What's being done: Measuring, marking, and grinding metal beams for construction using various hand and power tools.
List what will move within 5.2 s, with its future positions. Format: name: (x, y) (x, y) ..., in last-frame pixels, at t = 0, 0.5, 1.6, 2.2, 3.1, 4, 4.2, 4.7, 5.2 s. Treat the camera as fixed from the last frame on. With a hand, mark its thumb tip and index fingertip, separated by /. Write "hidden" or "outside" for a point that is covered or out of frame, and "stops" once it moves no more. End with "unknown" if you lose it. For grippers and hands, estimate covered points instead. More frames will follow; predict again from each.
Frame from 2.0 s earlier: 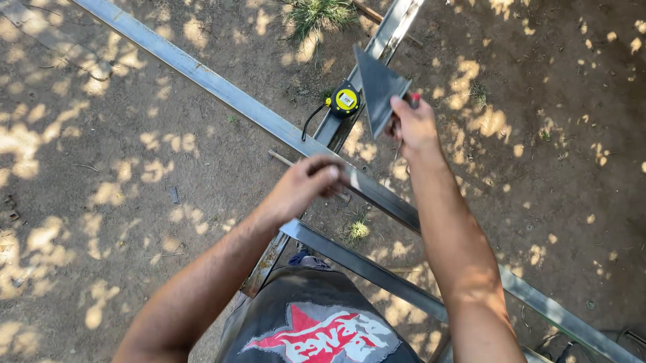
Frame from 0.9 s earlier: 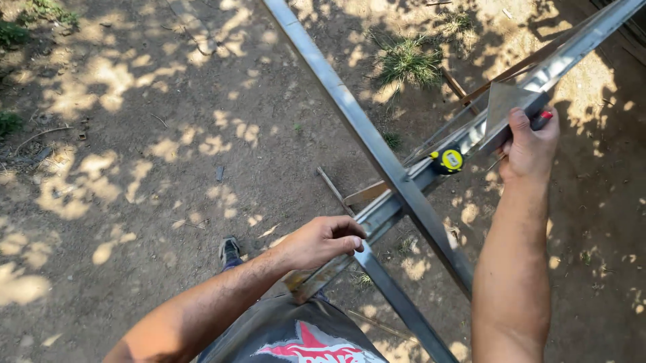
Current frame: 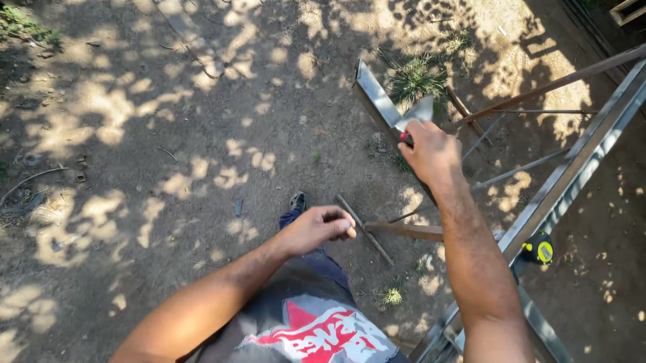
metal triangle square: (418, 114) (382, 81) (381, 95) (378, 106) (380, 106) (380, 103) stops
scriber with red cap: (405, 138) (371, 109) (446, 58) (383, 43) (385, 34) (394, 30) (393, 36) (399, 31) (414, 72)
long rectangular steel tube: (422, 179) (360, 87) (411, 131) (413, 135) (420, 139) (421, 138) (419, 131) (421, 141) (417, 139)
left hand: (350, 224)/(355, 224) (367, 104)/(364, 105) (378, 105)/(378, 99) (380, 108)/(380, 99) (380, 113)/(379, 103) (382, 110)/(380, 102) (383, 103)/(382, 94) (382, 111)/(380, 101) (375, 111)/(374, 106)
right hand: (400, 148)/(408, 140) (366, 112)/(370, 95) (428, 51)/(422, 54) (376, 40)/(376, 51) (380, 34)/(376, 42) (374, 35)/(380, 37) (379, 37)/(381, 45) (383, 37)/(385, 45) (384, 87)/(400, 71)

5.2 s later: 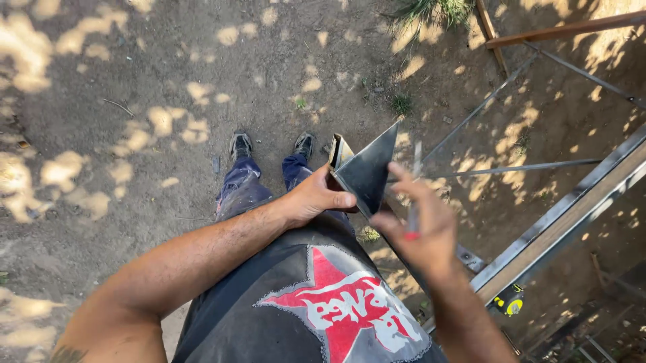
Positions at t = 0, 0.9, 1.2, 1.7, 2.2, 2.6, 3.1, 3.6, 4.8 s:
metal triangle square: (369, 171) (390, 186) (366, 176) (372, 167) (370, 162) (371, 164) (367, 171) (365, 171) (370, 159)
scriber with red cap: (414, 202) (413, 231) (383, 228) (377, 216) (367, 210) (373, 211) (377, 218) (372, 216) (371, 208)
long rectangular steel tube: (406, 254) (453, 311) (448, 310) (424, 297) (412, 293) (406, 293) (390, 289) (386, 288) (406, 289)
left hand: (360, 204)/(361, 172) (349, 201)/(352, 178) (344, 205)/(356, 178) (361, 200)/(366, 164) (366, 200)/(369, 163) (364, 196)/(368, 163) (331, 172)/(318, 150) (314, 148)/(319, 147) (362, 194)/(364, 159)
right hand: (370, 216)/(395, 192) (384, 223)/(398, 224) (359, 211)/(373, 218) (351, 203)/(362, 205) (343, 195)/(358, 201) (346, 198)/(362, 205) (348, 207)/(364, 215) (343, 204)/(361, 211) (342, 191)/(360, 201)

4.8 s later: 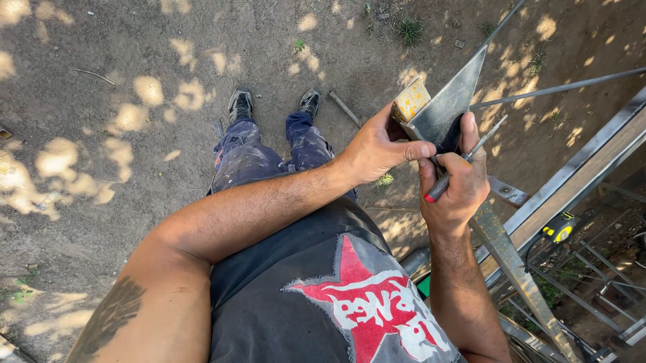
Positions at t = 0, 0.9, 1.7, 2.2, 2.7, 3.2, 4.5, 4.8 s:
metal triangle square: (448, 109) (449, 105) (434, 125) (439, 120) (442, 127) (442, 106) (509, 161) (466, 144)
scriber with red cap: (459, 166) (460, 163) (489, 70) (523, 31) (477, 52) (453, 148) (492, 217) (489, 193)
long rectangular steel tube: (500, 247) (502, 241) (482, 187) (487, 205) (494, 201) (525, 242) (545, 247) (531, 238)
left hand: (437, 150)/(430, 108) (439, 150)/(432, 110) (447, 144)/(437, 126) (436, 152)/(434, 109) (444, 148)/(448, 109) (421, 150)/(422, 115) (438, 138)/(418, 125) (442, 155)/(444, 141)
right hand: (422, 152)/(442, 160) (426, 150)/(443, 158) (457, 75)/(453, 83) (495, 36)/(493, 44) (448, 64)/(449, 69) (402, 164)/(429, 147) (489, 210)/(497, 205) (449, 180)/(471, 185)

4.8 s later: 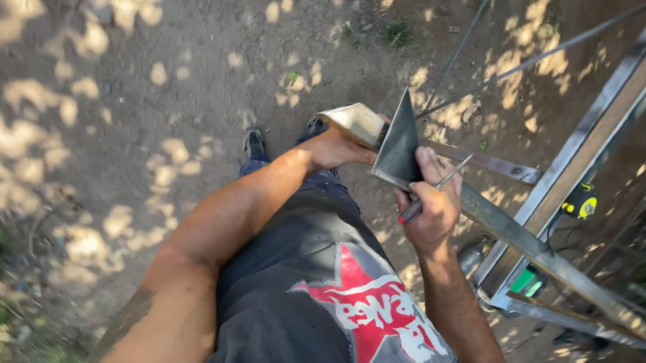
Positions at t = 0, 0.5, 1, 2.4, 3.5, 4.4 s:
metal triangle square: (399, 149) (379, 129) (382, 128) (382, 109) stops
scriber with red cap: (432, 192) (410, 175) (407, 177) (399, 163) stops
long rectangular steel tube: (500, 227) (484, 241) (481, 243) (459, 234) (452, 229) (458, 230)
left hand: (392, 161)/(397, 146) (383, 172)/(395, 131) (386, 156)/(391, 127) (385, 149)/(376, 116) (381, 148)/(377, 120) (385, 151)/(380, 124)
right hand: (391, 186)/(414, 187) (370, 168)/(395, 169) (368, 172)/(393, 174) (364, 150)/(381, 155) (367, 154)/(386, 160) (366, 154)/(384, 160)

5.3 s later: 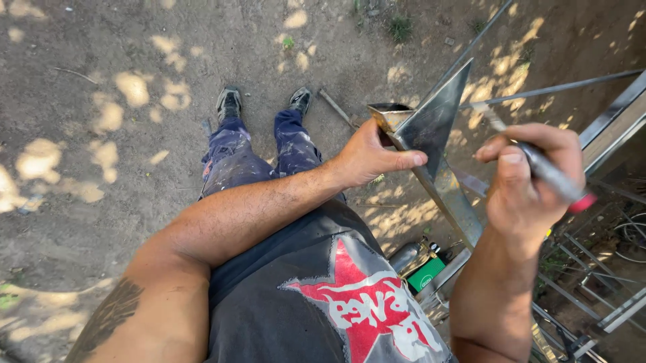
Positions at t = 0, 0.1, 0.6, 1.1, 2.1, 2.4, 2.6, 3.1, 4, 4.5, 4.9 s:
metal triangle square: (434, 123) (433, 124) (418, 140) (419, 134) (432, 128) (418, 139) (426, 133) (429, 122) (511, 316) (526, 324) (511, 322)
scriber with red cap: (535, 159) (540, 125) (466, 84) (473, 53) (525, 42) (469, 82) (492, 55) (440, 177) (495, 350) (514, 350) (501, 348)
long rectangular steel tube: (456, 210) (458, 211) (455, 208) (456, 208) (461, 216) (453, 209) (457, 211) (477, 245) (432, 209) (430, 216) (424, 218)
left hand: (421, 161)/(422, 134) (424, 160)/(425, 126) (424, 162)/(422, 140) (423, 161)/(424, 122) (423, 161)/(421, 132) (428, 162)/(424, 141) (424, 160)/(422, 118) (417, 159)/(416, 119) (485, 275)/(492, 253) (477, 275)/(494, 254) (460, 264)/(483, 253)
right hand: (512, 151)/(519, 132) (513, 123)/(502, 111) (440, 88)/(434, 100) (431, 63)/(447, 84) (486, 34)/(485, 66) (430, 77)/(433, 107) (450, 56)/(451, 83) (414, 163)/(431, 171) (499, 337)/(500, 332) (517, 341)/(514, 338) (502, 339)/(500, 336)

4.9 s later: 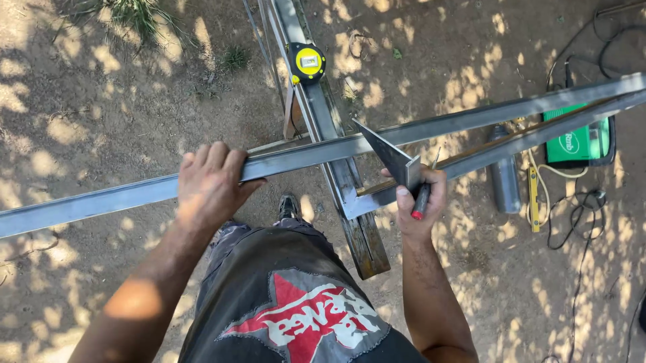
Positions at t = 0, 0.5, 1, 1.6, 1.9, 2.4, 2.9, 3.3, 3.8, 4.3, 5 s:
metal triangle square: (394, 157) (406, 159) (283, 133) (46, 268) outside outside outside (35, 362) outside outside outside
scriber with red cap: (424, 195) (433, 201) (325, 176) (113, 289) (64, 315) (96, 307) (37, 319) (37, 298) (81, 225) (133, 180) (72, 180)
long rectangular steel tube: (328, 150) (327, 131) stops
yellow and black tape measure: (307, 63) (307, 63) (249, 199) (125, 312) (64, 318) (104, 307) (48, 312) (56, 296) (53, 246) (156, 214) (115, 207)
left hand: (258, 186)/(243, 158) (340, 75)/(304, 21) (257, 252)/(233, 155) (76, 306)/(124, 248) outside/(34, 297) outside outside (25, 315)/(20, 300) outside outside outside
right hand: (402, 188)/(413, 182) (415, 189)/(421, 177) (284, 172)/(310, 164) (85, 298)/(83, 295) outside/(59, 287) (85, 337)/(97, 294) (36, 346)/(28, 327) (39, 329)/(16, 302) (86, 253)/(71, 229) (121, 189)/(130, 194) (61, 199)/(77, 203)

